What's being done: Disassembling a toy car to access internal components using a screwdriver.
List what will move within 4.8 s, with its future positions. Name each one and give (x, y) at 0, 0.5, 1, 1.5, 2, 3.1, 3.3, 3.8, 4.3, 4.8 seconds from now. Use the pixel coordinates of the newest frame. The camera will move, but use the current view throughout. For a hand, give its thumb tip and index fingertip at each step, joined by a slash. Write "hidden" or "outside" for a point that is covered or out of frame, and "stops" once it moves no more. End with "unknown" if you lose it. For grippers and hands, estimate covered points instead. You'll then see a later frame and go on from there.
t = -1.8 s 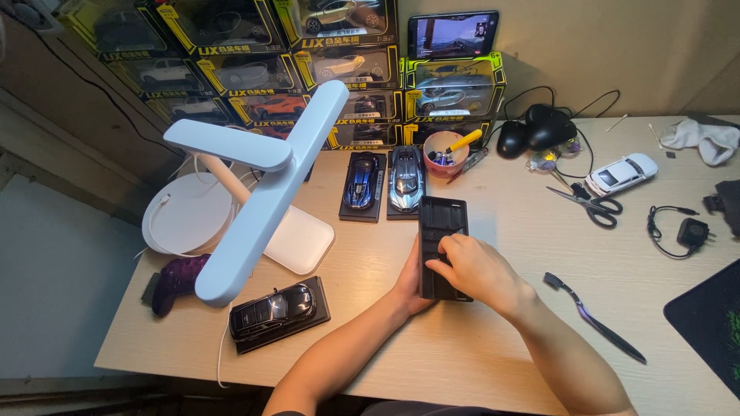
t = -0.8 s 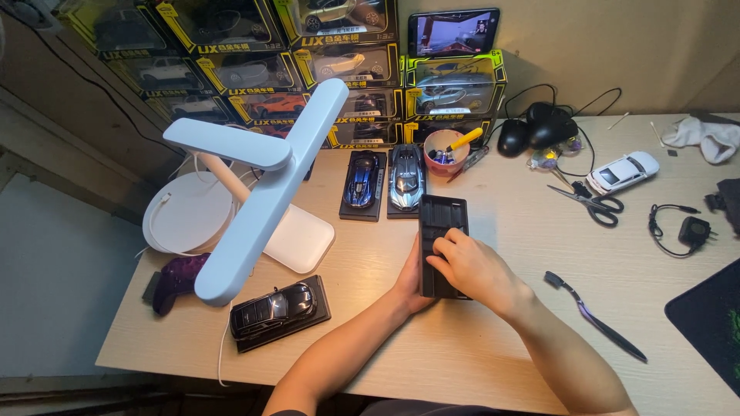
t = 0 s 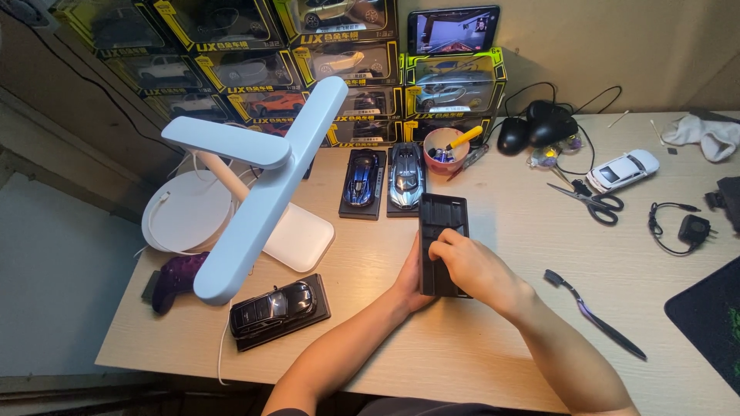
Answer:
small black thumb screw: hidden hidden hidden hidden hidden hidden hidden (504, 220) (526, 209) (531, 213)
right hand: (443, 252)/(436, 256) (436, 256)/(435, 255) (433, 257)/(435, 260) (434, 259)/(437, 262) (434, 260)/(437, 262) (435, 257)/(434, 259) (437, 254)/(435, 258) (505, 222)/(501, 218) (529, 216)/(529, 209) (534, 216)/(529, 210)

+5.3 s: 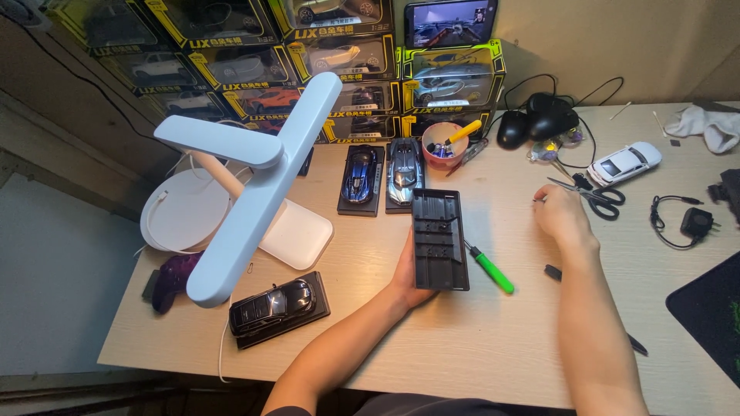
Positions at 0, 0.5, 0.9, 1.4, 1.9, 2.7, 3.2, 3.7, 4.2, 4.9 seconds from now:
right hand: (541, 202)/(535, 200) (542, 206)/(535, 204) (543, 209)/(535, 206) (544, 202)/(537, 200) (545, 203)/(536, 203) (544, 201)/(536, 201) (539, 195)/(541, 186) (442, 232)/(439, 218) (440, 226)/(445, 225) (452, 229)/(458, 237)

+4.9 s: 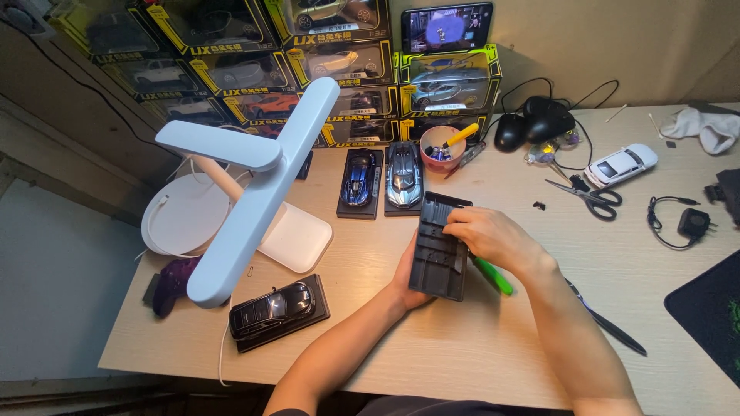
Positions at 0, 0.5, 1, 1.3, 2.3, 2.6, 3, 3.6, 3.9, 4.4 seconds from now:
right hand: (450, 232)/(456, 239) (450, 231)/(456, 240) (457, 230)/(458, 242) (452, 234)/(456, 225) (448, 232)/(448, 227) (453, 233)/(454, 231) (449, 235)/(449, 225) (452, 229)/(448, 227) (449, 233)/(454, 233) (445, 230)/(443, 228)

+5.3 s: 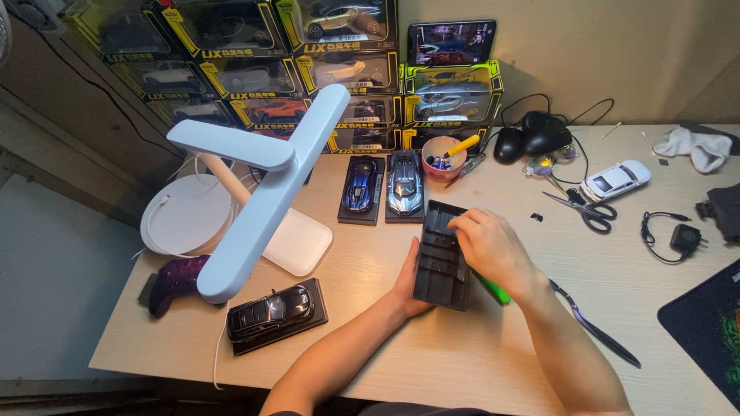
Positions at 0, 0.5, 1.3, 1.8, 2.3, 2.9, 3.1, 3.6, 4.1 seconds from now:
right hand: (456, 230)/(454, 234) (451, 237)/(459, 237) (451, 239)/(455, 234) (447, 238)/(453, 234) (457, 236)/(455, 246) (456, 238)/(452, 236) (453, 242)/(453, 240) stops

